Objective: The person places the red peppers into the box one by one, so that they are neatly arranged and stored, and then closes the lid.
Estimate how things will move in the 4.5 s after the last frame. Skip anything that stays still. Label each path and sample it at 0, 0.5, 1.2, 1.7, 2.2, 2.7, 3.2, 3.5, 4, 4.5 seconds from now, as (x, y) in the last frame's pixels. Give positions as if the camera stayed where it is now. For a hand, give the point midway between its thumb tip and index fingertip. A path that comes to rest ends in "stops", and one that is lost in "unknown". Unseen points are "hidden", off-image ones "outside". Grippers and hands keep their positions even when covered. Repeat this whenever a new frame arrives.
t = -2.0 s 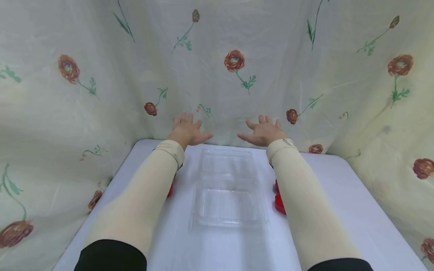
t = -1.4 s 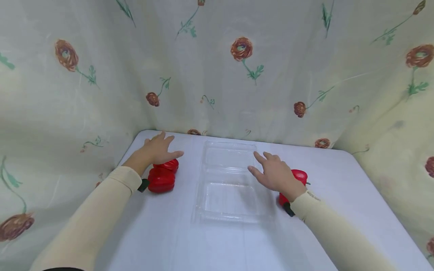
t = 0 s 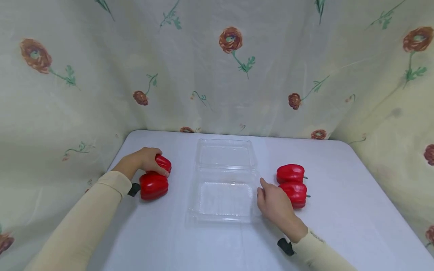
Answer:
red bell pepper: (160, 164) (161, 165) (181, 159) (205, 172) (210, 180) stops
left hand: (172, 163) (171, 165) (190, 159) (212, 172) (218, 179) (222, 180) (220, 179) (220, 180) (219, 180) (195, 173)

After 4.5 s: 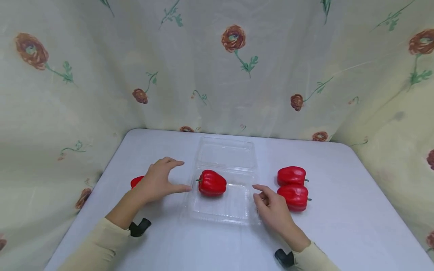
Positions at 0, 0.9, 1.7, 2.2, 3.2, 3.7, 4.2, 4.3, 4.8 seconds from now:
red bell pepper: (141, 186) (145, 186) (157, 179) (165, 172) (189, 168) (205, 167) (223, 169) (225, 169) (236, 171)
left hand: (195, 174) (160, 182) (171, 177) (179, 170) (199, 165) (213, 165) (228, 168) (230, 168) (239, 170)

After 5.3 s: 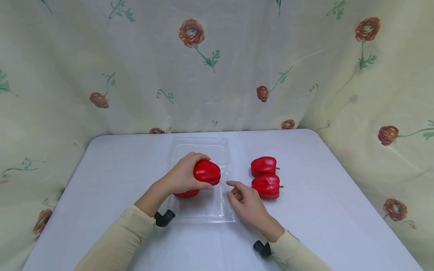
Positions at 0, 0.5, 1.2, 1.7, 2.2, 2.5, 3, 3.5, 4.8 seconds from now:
red bell pepper: (207, 173) (210, 175) (216, 177) (216, 180) (216, 183) (215, 184) stops
left hand: (216, 171) (219, 173) (225, 175) (225, 178) (224, 181) (223, 182) (225, 181) (216, 173) (170, 186)

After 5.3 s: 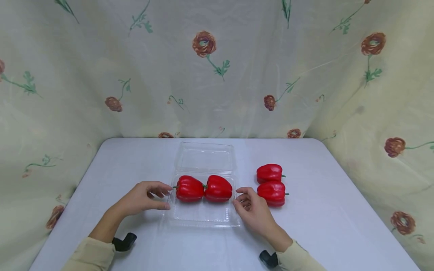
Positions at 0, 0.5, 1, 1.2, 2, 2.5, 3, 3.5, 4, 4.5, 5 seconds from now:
red bell pepper: (271, 193) (271, 193) (271, 193) (271, 193) (271, 195) (273, 193) (264, 186) (241, 187) (216, 196) (200, 204) (192, 207)
right hand: (238, 194) (244, 191) (262, 178) (275, 175) (278, 188) (279, 187) (272, 180) (250, 182) (227, 189) (210, 197) (203, 200)

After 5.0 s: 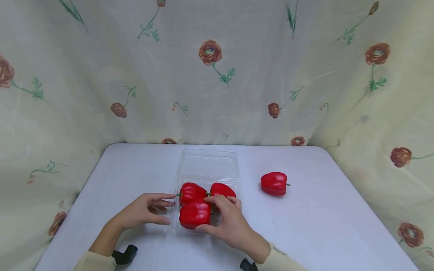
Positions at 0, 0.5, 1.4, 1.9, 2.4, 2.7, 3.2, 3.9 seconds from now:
right hand: (207, 208) (204, 211) (208, 210) (224, 195) (244, 180) (254, 175) (269, 174) (274, 177)

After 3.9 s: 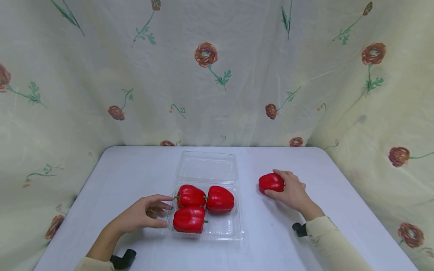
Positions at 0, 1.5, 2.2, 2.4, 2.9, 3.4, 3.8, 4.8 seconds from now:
red bell pepper: (271, 184) (253, 179) (237, 187) (232, 193) (224, 206) (221, 215) (220, 218) (219, 221)
right hand: (272, 178) (254, 175) (240, 183) (236, 189) (229, 201) (224, 208) (225, 212) (225, 213)

